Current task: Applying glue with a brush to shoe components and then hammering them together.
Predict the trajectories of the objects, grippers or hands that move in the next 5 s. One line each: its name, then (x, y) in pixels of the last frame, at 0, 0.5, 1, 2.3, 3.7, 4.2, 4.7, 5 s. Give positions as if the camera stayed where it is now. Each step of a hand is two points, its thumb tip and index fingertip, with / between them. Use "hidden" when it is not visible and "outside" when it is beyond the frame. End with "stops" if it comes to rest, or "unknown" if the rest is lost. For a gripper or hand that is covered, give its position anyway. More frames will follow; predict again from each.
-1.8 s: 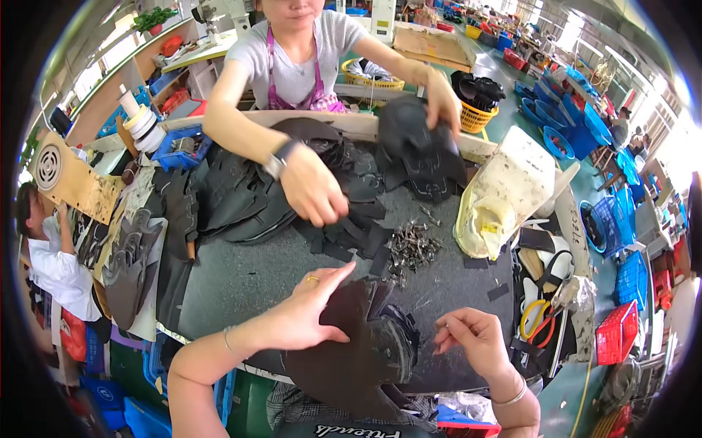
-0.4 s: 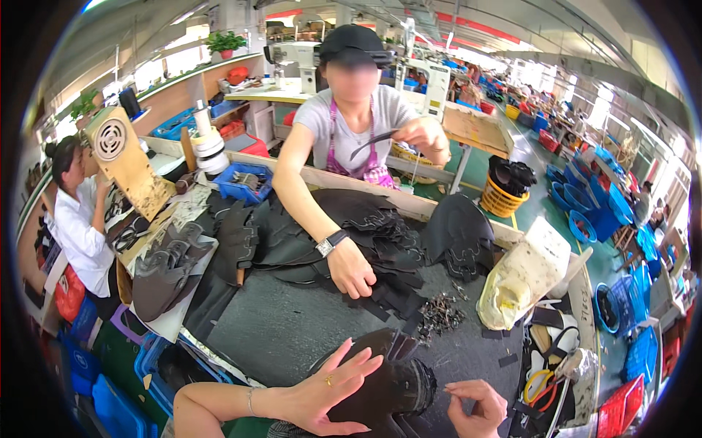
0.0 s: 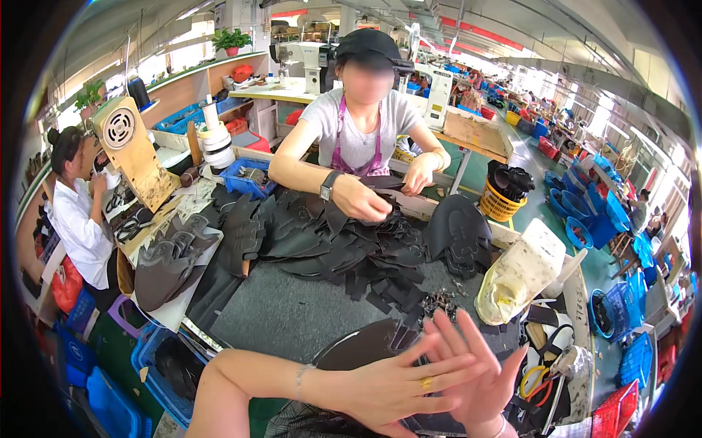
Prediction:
yellow glue brush: (499, 293) hidden hidden (512, 321) (446, 367) (428, 398) (421, 363) (418, 307)
left hand: outside/(475, 392) outside/(496, 388) outside/(477, 335) (346, 435)/(384, 401) (345, 432)/(388, 406) (352, 429)/(376, 398) (350, 431)/(373, 399) (352, 435)/(372, 403)
right hand: (517, 346)/(465, 314) (563, 322)/(502, 282) (525, 401)/(509, 290) (517, 326)/(517, 314) (459, 379)/(461, 373) (442, 408)/(447, 400) (442, 371)/(439, 366) (437, 314)/(433, 308)

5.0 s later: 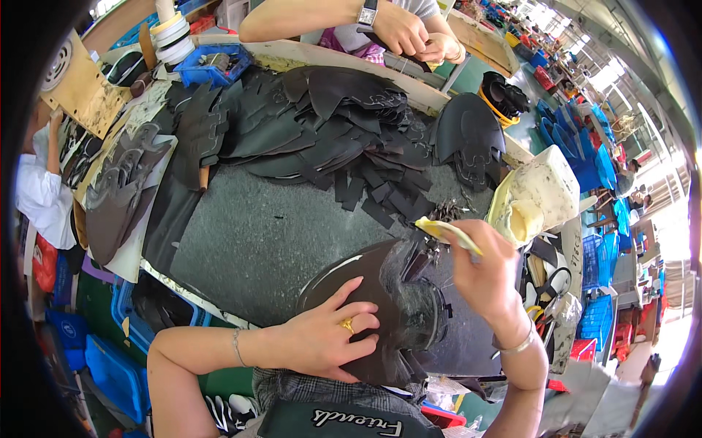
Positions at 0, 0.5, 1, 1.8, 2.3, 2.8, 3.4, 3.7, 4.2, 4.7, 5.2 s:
yellow glue brush: (449, 233) (486, 337) (467, 304) (533, 250) (513, 292) (417, 377) (429, 375) (400, 248) (441, 351) (419, 310) (448, 322)
dark brown leather shoe upper: (367, 307) (367, 307) (339, 258) (108, 231) stops
dark brown leather shoe upper: hidden hidden (349, 298) (349, 298) (349, 298) (349, 298) (349, 298) (349, 298) (349, 298) (336, 271) (193, 237)
left hand: (350, 382)/(371, 344) (350, 367)/(369, 334) (319, 277)/(323, 281) (312, 386)/(348, 325) (353, 381)/(364, 341) (355, 378)/(359, 340) (343, 374)/(344, 338) (347, 375)/(347, 338) (348, 375)/(347, 338) (309, 272)/(306, 275) (292, 343)/(291, 253)
right hand: (455, 237)/(452, 230) (489, 339)/(491, 337) (474, 304)/(474, 297) (538, 250)/(537, 248) (520, 290)/(523, 281) (427, 376)/(431, 376) (430, 375)/(426, 362) (413, 252)/(405, 243) (435, 364)/(435, 360) (436, 319)/(433, 308) (454, 323)/(457, 322)

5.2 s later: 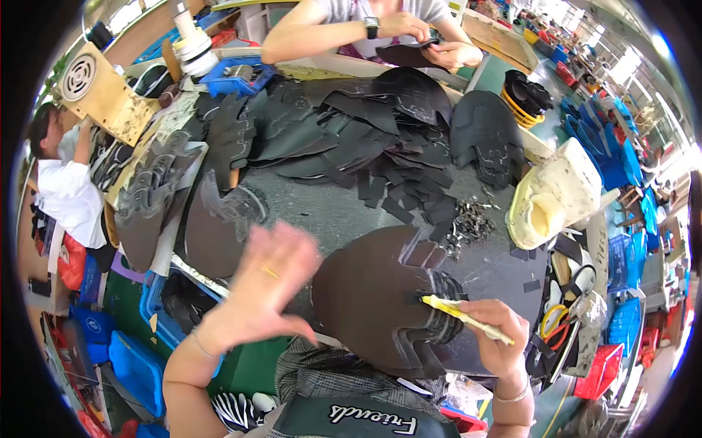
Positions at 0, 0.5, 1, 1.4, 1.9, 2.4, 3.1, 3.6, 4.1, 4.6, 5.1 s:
yellow glue brush: (465, 318) (565, 246) (465, 343) (435, 351) (438, 244) (447, 296) (469, 319) (481, 323) (556, 225) (468, 291) (442, 341)
dark brown leather shoe upper: (371, 296) (371, 296) (371, 296) (371, 296) (371, 296) (371, 296) (374, 295) (210, 247) stops
left hand: (311, 338)/(310, 250) (368, 376)/(385, 335) (370, 376)/(381, 337) (371, 372)/(369, 337) (371, 374)/(364, 344) (371, 373)/(365, 340) (364, 358)/(375, 324) (257, 305)/(206, 244) (367, 376)/(392, 336) (364, 376)/(385, 344) (366, 373)/(376, 345)
right hand: (471, 319)/(474, 317) (570, 241)/(566, 242) (470, 344)/(472, 338) (444, 349)/(445, 346) (442, 256)/(438, 244) (454, 308)/(449, 291) (475, 321)/(476, 319) (484, 323)/(490, 323) (563, 224)/(565, 226) (475, 289)/(476, 287) (447, 339)/(447, 335)

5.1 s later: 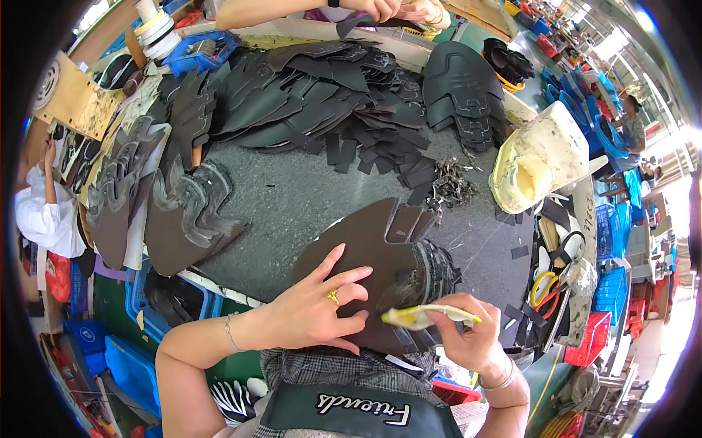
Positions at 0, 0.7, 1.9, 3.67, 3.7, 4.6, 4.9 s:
yellow glue brush: (430, 315) (429, 266) (485, 287) (464, 341) (471, 324) (508, 264) (555, 268)
left hand: (352, 352)/(360, 321) (352, 353)/(360, 322) (216, 292)/(156, 231) (369, 356)/(373, 313) (369, 356)/(373, 312) (371, 358)/(373, 315) (363, 317)/(370, 298)
right hand: (435, 312)/(435, 308) (447, 268)/(429, 255) (493, 288)/(496, 286) (463, 330)/(463, 326) (472, 323)/(471, 320) (515, 263)/(514, 258) (558, 265)/(563, 260)

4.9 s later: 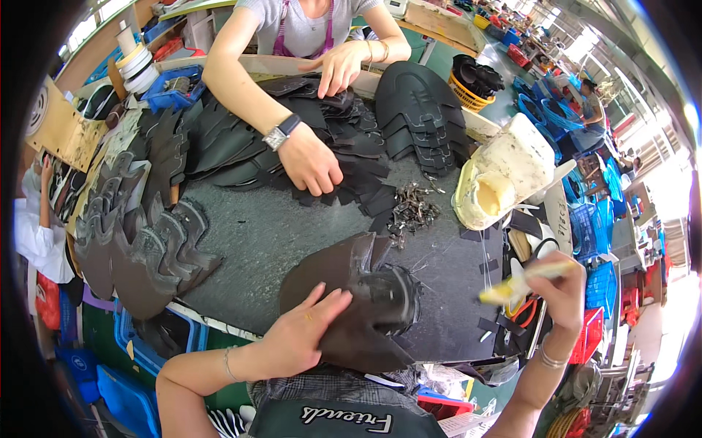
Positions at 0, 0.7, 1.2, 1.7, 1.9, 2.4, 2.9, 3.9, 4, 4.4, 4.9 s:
yellow glue brush: (524, 280) (477, 284) (437, 289) (435, 291) (428, 293) (495, 284) (499, 272) (420, 371) (448, 335) (400, 243) (404, 252)
dark brown leather shoe upper: (342, 301) (259, 317) (311, 319) (135, 282) stops
left hand: (336, 339)/(341, 321) (231, 336)/(229, 291) (293, 318)/(303, 312) (184, 330)/(112, 272) (298, 377)/(307, 309) (330, 375)/(348, 333) (307, 360)/(344, 356) (316, 360)/(341, 346) (320, 357)/(342, 343) (328, 354)/(342, 342) (318, 361)/(341, 347)
right hand: (527, 277)/(533, 272) (487, 290)/(494, 287) (445, 292)/(445, 287) (443, 291)/(443, 289) (433, 296)/(433, 289) (506, 292)/(503, 286) (509, 264)/(510, 260) (426, 367)/(419, 365) (452, 331)/(451, 329) (409, 245)/(405, 239) (411, 246)/(401, 240)

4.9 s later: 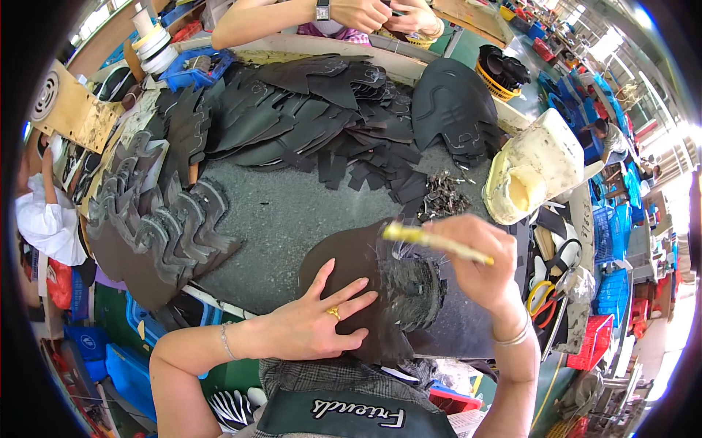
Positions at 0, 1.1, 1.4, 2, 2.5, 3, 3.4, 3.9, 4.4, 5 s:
yellow glue brush: (437, 242) (452, 253) (442, 302) (448, 287) (478, 290) (541, 196) (472, 293) (445, 320) (449, 297) (470, 305)
dark brown leather shoe upper: (362, 290) (365, 239) (341, 238) (131, 264) (134, 246) stops
left hand: (337, 351)/(362, 338) (340, 265)/(340, 257) (324, 266)/(325, 261) (166, 297)/(155, 276) (180, 282)/(131, 245) (336, 358)/(375, 312) (342, 362)/(374, 315) (347, 358)/(372, 314) (346, 358)/(361, 322) (347, 357)/(353, 324)
right hand: (443, 236)/(435, 230) (457, 257)/(460, 250) (451, 300)/(454, 299) (452, 288)/(452, 280) (484, 293)/(486, 294) (548, 193)/(548, 194) (476, 292)/(482, 288) (448, 319)/(456, 322) (449, 299)/(448, 293) (475, 300)/(470, 301)

